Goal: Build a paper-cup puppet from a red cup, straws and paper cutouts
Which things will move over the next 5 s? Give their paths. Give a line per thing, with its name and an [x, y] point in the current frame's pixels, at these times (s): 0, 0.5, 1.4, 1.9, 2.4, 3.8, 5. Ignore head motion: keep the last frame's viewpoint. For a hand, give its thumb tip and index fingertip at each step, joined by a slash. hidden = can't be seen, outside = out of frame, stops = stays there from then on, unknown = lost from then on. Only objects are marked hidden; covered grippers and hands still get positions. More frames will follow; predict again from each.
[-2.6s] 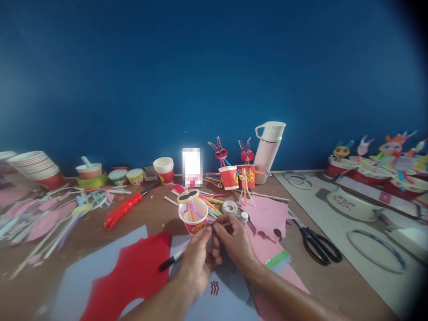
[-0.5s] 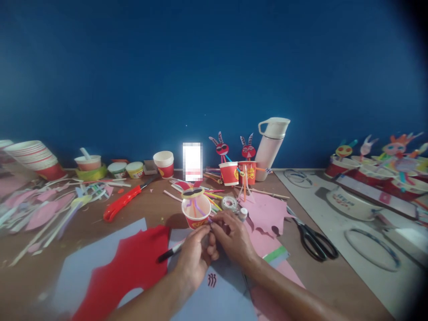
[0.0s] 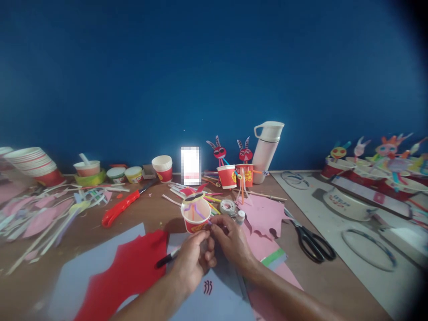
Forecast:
red cup puppet with straws and a yellow face: [196, 214] [194, 215] [193, 217] [192, 216] [194, 213] [199, 206] [197, 205]
left hand: [210, 232]/[210, 236] [214, 241]/[212, 240] [169, 221]/[172, 221] [180, 237]/[185, 235] [209, 226]/[215, 224] [217, 230]/[211, 229] [213, 226]/[212, 228]

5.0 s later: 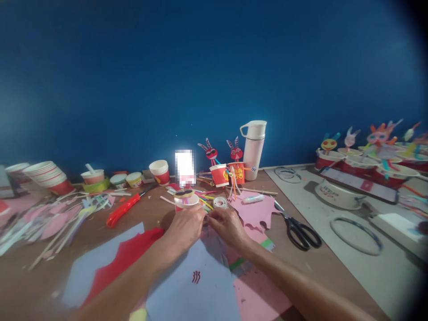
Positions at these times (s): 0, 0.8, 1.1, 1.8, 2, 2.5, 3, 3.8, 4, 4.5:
red cup puppet with straws and a yellow face: [187, 202] [182, 207] [183, 213] [186, 212] [186, 213] [181, 212] [174, 213] stops
left hand: [203, 220]/[203, 222] [198, 223]/[207, 215] [165, 225]/[165, 216] [178, 215]/[180, 202] [179, 217]/[181, 208] [173, 217]/[177, 220] [167, 219]/[172, 221] [156, 233]/[163, 231] [192, 244]/[199, 242] [209, 226]/[212, 224]
right hand: [206, 218]/[206, 217] [206, 218]/[207, 215] [208, 216]/[208, 219] [211, 215]/[207, 215] [212, 212]/[208, 214] [211, 209]/[210, 211] [215, 212]/[210, 215] [215, 215]/[209, 219] [213, 223]/[208, 230] [214, 232]/[203, 225]

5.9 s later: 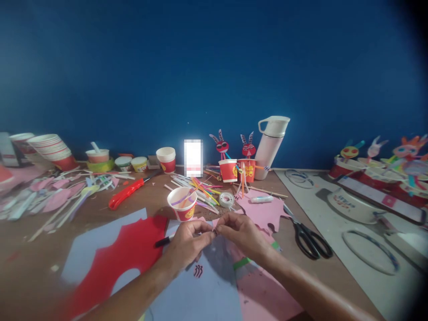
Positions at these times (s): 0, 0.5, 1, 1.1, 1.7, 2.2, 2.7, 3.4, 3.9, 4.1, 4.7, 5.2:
small pink paper cutout with dark markings: [215, 231] [214, 235] [213, 215] [211, 215] hidden hidden hidden [206, 208] stops
left hand: [215, 231]/[213, 236] [211, 237]/[216, 242] [176, 214]/[179, 215] [173, 202]/[172, 199] [189, 191]/[195, 190] [186, 191]/[191, 195] [180, 192]/[178, 202] stops
right hand: [218, 227]/[218, 231] [221, 234]/[218, 239] [218, 213]/[216, 218] [216, 212]/[213, 216] [214, 206]/[211, 210] [207, 212]/[205, 217] [190, 220]/[188, 226] [210, 204]/[211, 209] [209, 210]/[208, 214] [208, 210]/[208, 214] [205, 209]/[209, 213] [205, 209]/[206, 205]

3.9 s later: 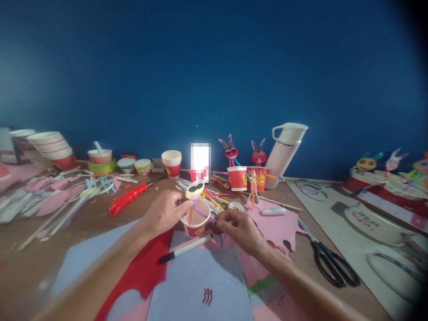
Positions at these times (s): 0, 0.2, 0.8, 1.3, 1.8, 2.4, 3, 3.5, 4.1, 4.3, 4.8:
right hand: [220, 223]/[219, 227] [218, 222]/[219, 227] [216, 221]/[219, 226] [216, 221]/[216, 216] [215, 222]/[214, 221] [218, 223]/[216, 223] [217, 223]/[214, 221] [218, 224]/[215, 223] [218, 227]/[215, 213] [220, 230]/[217, 211] [223, 227]/[218, 209]

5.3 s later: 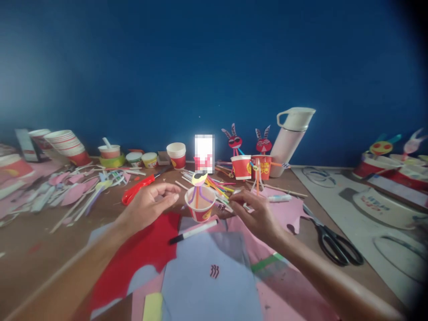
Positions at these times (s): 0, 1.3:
left hand: [179, 196]/[179, 194] [203, 258]/[205, 269]
right hand: [232, 203]/[228, 205] [218, 268]/[214, 271]

